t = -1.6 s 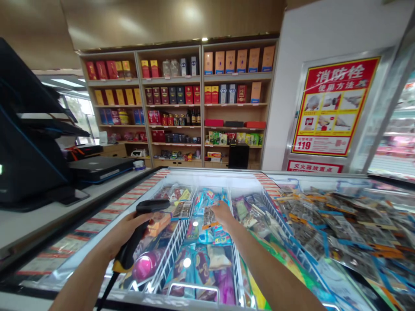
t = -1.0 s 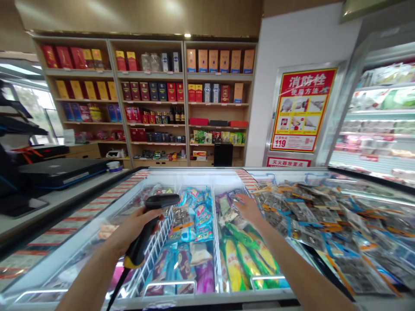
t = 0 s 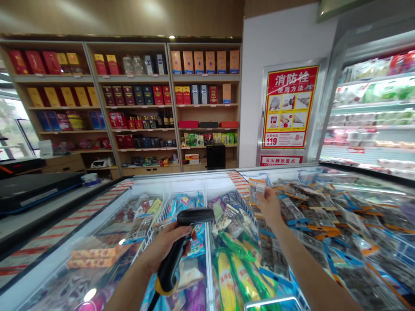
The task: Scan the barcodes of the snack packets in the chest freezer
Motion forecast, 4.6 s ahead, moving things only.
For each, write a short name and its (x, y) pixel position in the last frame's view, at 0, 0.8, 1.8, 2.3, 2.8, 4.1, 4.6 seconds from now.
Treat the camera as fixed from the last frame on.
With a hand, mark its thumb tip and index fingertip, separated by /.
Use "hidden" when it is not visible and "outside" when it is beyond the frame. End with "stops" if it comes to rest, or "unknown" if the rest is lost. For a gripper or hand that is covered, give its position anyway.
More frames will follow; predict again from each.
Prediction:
black and yellow barcode scanner: (184, 233) (190, 240) (197, 232) (137, 231) (70, 266) hidden (175, 224)
clear snack packet with orange edge: (257, 191) (237, 199) (234, 199) (196, 211) (148, 226) (108, 271) (108, 271)
left hand: (193, 227)/(194, 231) (202, 235)/(199, 238) (208, 228)/(204, 229) (150, 222)/(149, 225) (90, 249)/(95, 255) unknown
right hand: (255, 193)/(256, 191) (244, 195)/(242, 192) (244, 195)/(242, 192) unknown

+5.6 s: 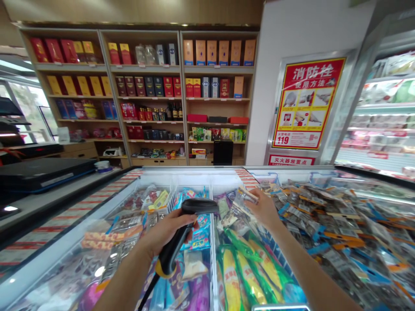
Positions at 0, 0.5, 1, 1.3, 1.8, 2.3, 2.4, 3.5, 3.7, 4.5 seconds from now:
black and yellow barcode scanner: (187, 224) (195, 228) (202, 236) (208, 229) (207, 223) (207, 225) (206, 224) (205, 225) (205, 226) (205, 222)
clear snack packet with pale orange edge: (245, 198) (253, 195) stops
left hand: (196, 217)/(194, 221) (206, 223)/(203, 224) (213, 236)/(209, 236) (218, 227)/(216, 226) (219, 227)/(217, 223) (219, 229)/(219, 225) (219, 228)/(218, 223) (218, 227)/(217, 222) (218, 229)/(217, 223) (216, 221)/(215, 220)
right hand: (243, 205)/(242, 203) (261, 192)/(257, 190) (256, 191)/(253, 188) stops

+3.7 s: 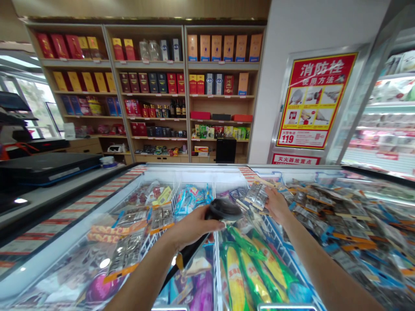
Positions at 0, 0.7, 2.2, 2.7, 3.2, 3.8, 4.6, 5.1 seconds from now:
black and yellow barcode scanner: (212, 223) (212, 219) (126, 229) (170, 221) (209, 214) (214, 221) (215, 223) (205, 215)
clear snack packet with pale orange edge: (257, 195) (258, 195) (178, 213) stops
clear snack packet with cream edge: hidden hidden hidden (270, 202) (269, 199) (267, 194) (263, 194) (261, 196)
left hand: (225, 226)/(224, 220) (224, 218)/(222, 217) (140, 219)/(142, 219) unknown

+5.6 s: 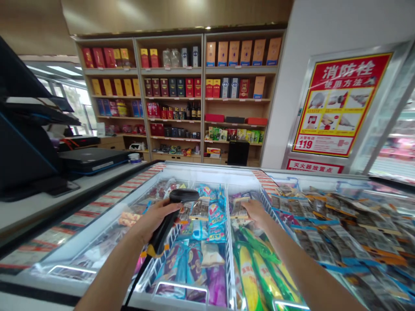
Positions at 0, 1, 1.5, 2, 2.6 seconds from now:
black and yellow barcode scanner: (173, 212) (217, 208) (222, 209) (224, 209) (232, 212)
clear snack packet with blue edge: hidden hidden (286, 224) (269, 217) (278, 200)
left hand: (184, 204)/(183, 205) (227, 204)/(223, 205) (232, 204)/(228, 204) (234, 204)/(231, 206) (241, 209)/(239, 210)

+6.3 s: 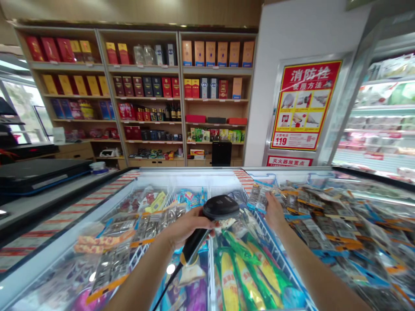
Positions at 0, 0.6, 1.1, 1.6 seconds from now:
black and yellow barcode scanner: (209, 221) (218, 231) (218, 231) (215, 234)
left hand: (214, 227)/(216, 219) (231, 245)/(231, 229) (229, 245)/(228, 233) (229, 241)/(222, 244)

